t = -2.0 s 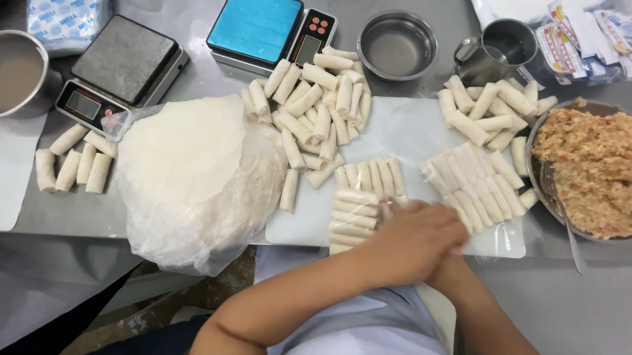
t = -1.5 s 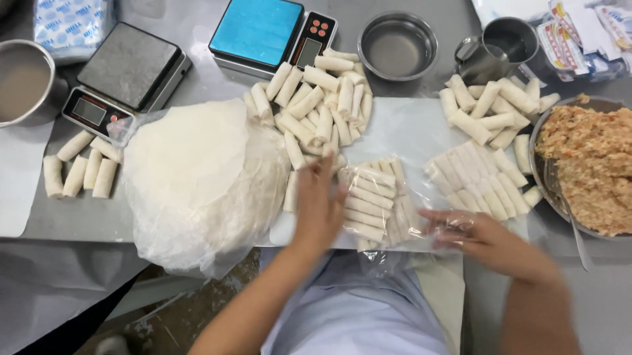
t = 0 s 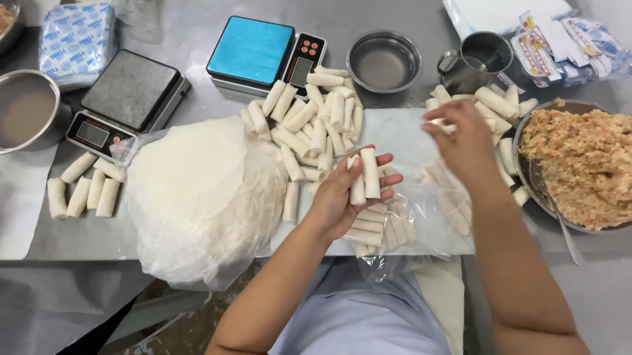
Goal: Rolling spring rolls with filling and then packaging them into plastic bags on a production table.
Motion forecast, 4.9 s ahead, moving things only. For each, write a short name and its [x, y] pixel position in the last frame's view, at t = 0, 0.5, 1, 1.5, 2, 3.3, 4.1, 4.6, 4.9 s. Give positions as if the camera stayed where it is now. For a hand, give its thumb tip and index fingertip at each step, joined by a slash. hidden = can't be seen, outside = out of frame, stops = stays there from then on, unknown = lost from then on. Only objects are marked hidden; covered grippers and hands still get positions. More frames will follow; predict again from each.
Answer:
clear plastic bag of spring rolls: [367, 223] [367, 223] [367, 223] [367, 223] [367, 223] [367, 223] [367, 223] [367, 223] [368, 205]
bunch of spring rolls: [363, 177] [375, 180] [355, 183] [373, 187] [328, 200] [303, 184] [263, 195] [307, 191] [347, 205]
left hand: [357, 158]/[372, 148] [370, 168]/[370, 153] [366, 174]/[358, 154] [388, 181]/[374, 153] [342, 194]/[323, 168] [317, 190]/[282, 162] [268, 194]/[241, 174] [319, 205]/[279, 169] [306, 203]/[321, 180]
right hand: [420, 135]/[422, 124] [396, 187]/[405, 160] [466, 141]/[466, 130] [416, 182]/[434, 157] [352, 180]/[348, 164] [319, 199]/[323, 158] [297, 118]/[299, 111] [339, 196]/[343, 167] [354, 231]/[396, 177]

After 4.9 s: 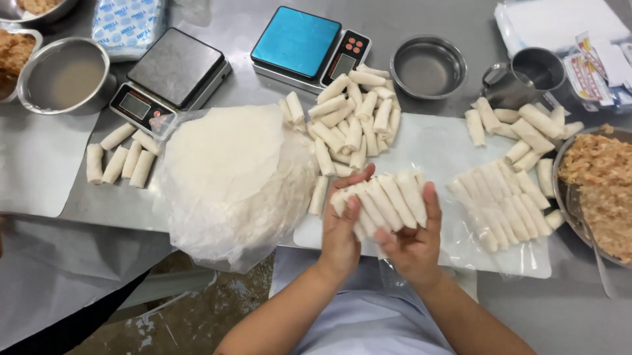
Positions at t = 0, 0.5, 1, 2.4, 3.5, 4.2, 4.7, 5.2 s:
clear plastic bag of spring rolls: [399, 209] [408, 178] [408, 185] [416, 218] [422, 207] [445, 206] stops
bunch of spring rolls: [383, 203] [600, 210] [460, 273] [415, 226] [413, 227] [421, 228] stops
bunch of spring rolls: hidden hidden hidden hidden hidden [322, 108] [382, 177] [391, 176]
left hand: [346, 195]/[361, 175] [370, 194]/[394, 192] [432, 241]/[432, 246] [443, 278]/[441, 276] [410, 286]/[426, 282] [326, 118]/[330, 102] [378, 158]/[389, 153] [400, 165]/[405, 153]
right hand: [384, 230]/[435, 182] [592, 228]/[628, 198] [475, 299]/[466, 237] [428, 264]/[443, 219] [400, 248]/[433, 217] [389, 117]/[382, 109] [439, 140]/[448, 137] [468, 135]/[476, 125]

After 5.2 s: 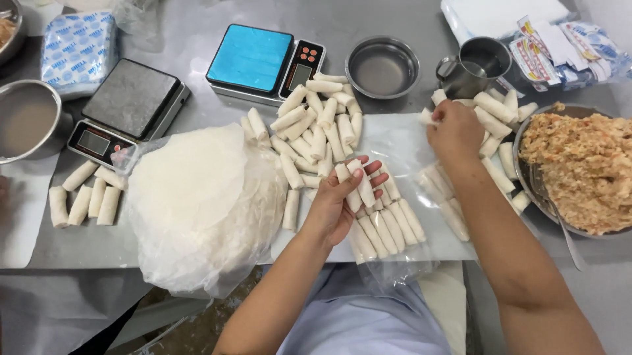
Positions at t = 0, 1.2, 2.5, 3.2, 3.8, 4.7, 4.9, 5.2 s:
bunch of spring rolls: [355, 184] [373, 191] [387, 193] [405, 197] [420, 206] [534, 201] [543, 210] [531, 205]
clear plastic bag: hidden hidden hidden hidden hidden hidden [460, 195] [422, 179]
left hand: [361, 172]/[367, 160] [390, 188]/[386, 171] [403, 190]/[391, 164] [415, 196]/[402, 168] [405, 200]/[411, 178] [479, 178]/[464, 159] [457, 224]/[448, 194] [420, 210]/[420, 210]
right hand: [431, 130]/[437, 120] [467, 132]/[475, 116] [445, 173]/[443, 156] [438, 187]/[438, 170] [405, 235]/[457, 184] [532, 219]/[561, 188] [535, 225]/[571, 195] [527, 221]/[560, 191]

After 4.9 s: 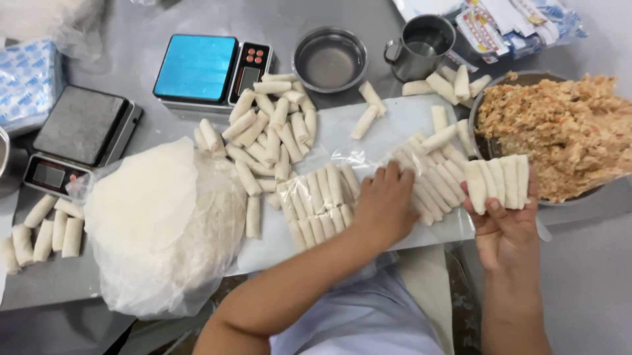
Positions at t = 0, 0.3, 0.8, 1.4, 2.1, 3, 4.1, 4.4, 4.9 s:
bunch of spring rolls: [498, 182] [484, 179] [462, 195] [503, 209] [409, 204] [410, 176] [134, 276] [125, 275] [285, 236]
clear plastic bag: [420, 177] [380, 166] [381, 114] [425, 164] [367, 160] [423, 198] [159, 250] [154, 250] [307, 220]
spring roll: hidden hidden hidden hidden hidden hidden [242, 124] [250, 137] [308, 198]
left hand: [420, 206]/[408, 178] [382, 197]/[382, 198] [365, 125]/[365, 126] [415, 168]/[412, 156] [370, 218]/[390, 191] [432, 300]/[467, 292] [99, 278]/[92, 246] [82, 284]/[83, 246] [243, 222]/[272, 202]
right hand: [490, 199]/[525, 164] [481, 196]/[512, 161] [461, 211]/[488, 174] [491, 229]/[539, 193] [408, 227]/[422, 184] [397, 211]/[455, 158] [250, 128]/[238, 114] [259, 145]/[248, 133] [325, 207]/[316, 185]

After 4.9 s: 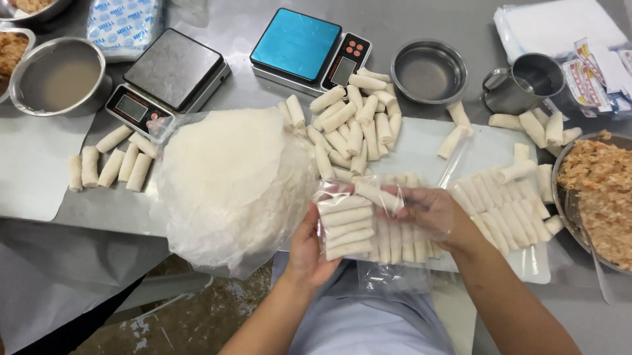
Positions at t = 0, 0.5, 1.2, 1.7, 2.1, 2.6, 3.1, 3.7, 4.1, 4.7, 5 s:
bunch of spring rolls: [347, 227] [379, 239] [403, 241] [409, 204] [399, 207] stops
clear plastic bag: [370, 217] [401, 232] [421, 240] [417, 201] [407, 205] stops
bunch of spring rolls: hidden hidden hidden hidden [335, 98] [354, 138] [329, 118] [349, 140] [324, 137] [344, 136] [342, 145]
spring roll: [378, 196] [384, 207] [407, 210] [414, 175] stops
left hand: [311, 202]/[342, 190] [344, 204]/[381, 196] [378, 212]/[406, 213] [390, 181]/[380, 148] [336, 105]/[330, 90] [356, 116]/[369, 104] [319, 105]/[322, 88] [347, 123]/[342, 115] [334, 125]/[318, 111] [356, 130]/[334, 106] [337, 130]/[333, 119]
right hand: [397, 209]/[389, 186] [417, 231]/[419, 202] [427, 265]/[435, 225] [511, 173]/[508, 161] [445, 147]/[439, 138] [395, 121]/[398, 91] [367, 170]/[361, 150] [355, 138]/[367, 121] [366, 91]/[367, 78] [361, 139]/[363, 109] [372, 112]/[364, 105]

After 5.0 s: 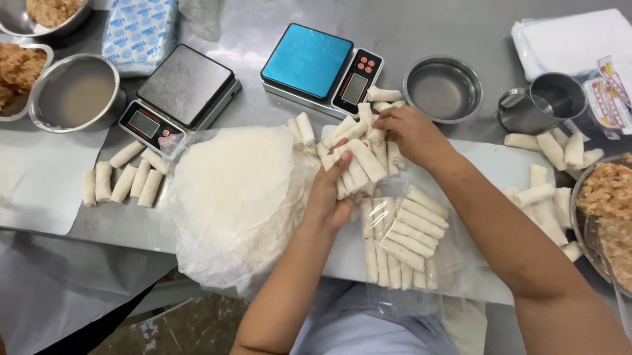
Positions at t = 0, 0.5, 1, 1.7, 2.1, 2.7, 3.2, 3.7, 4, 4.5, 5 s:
bunch of spring rolls: [416, 232] [416, 232] [416, 232] [416, 232] [416, 232] [416, 232] [413, 218] [410, 204] [408, 196] [523, 224] [522, 237]
clear plastic bag: [423, 230] [423, 230] [423, 230] [423, 230] [423, 230] [423, 230] [417, 220] [413, 212] [416, 209] [528, 211] [525, 247]
bunch of spring rolls: [354, 168] [347, 166] [379, 172] [362, 199] [345, 199] [371, 199] [419, 244] [630, 220] [583, 252] outside outside
spring roll: [427, 201] [427, 201] [427, 201] [427, 201] [427, 201] hidden hidden [439, 202] [440, 191] [499, 215] [552, 236]
left hand: [350, 153]/[345, 140] [357, 159]/[337, 134] [396, 180]/[360, 142] [375, 193]/[345, 160] [341, 189]/[334, 163] [376, 200]/[352, 165] [392, 239]/[399, 215] [381, 241]/[402, 221] [414, 283]/[419, 262] [547, 167]/[566, 177] [525, 322]/[527, 316]
right hand: [385, 133]/[377, 126] [389, 132]/[388, 119] [395, 194]/[410, 150] [398, 200]/[385, 172] [408, 159]/[393, 148] [400, 203]/[404, 170] [410, 267]/[464, 225] [610, 240]/outside [557, 277]/outside [630, 334]/outside outside

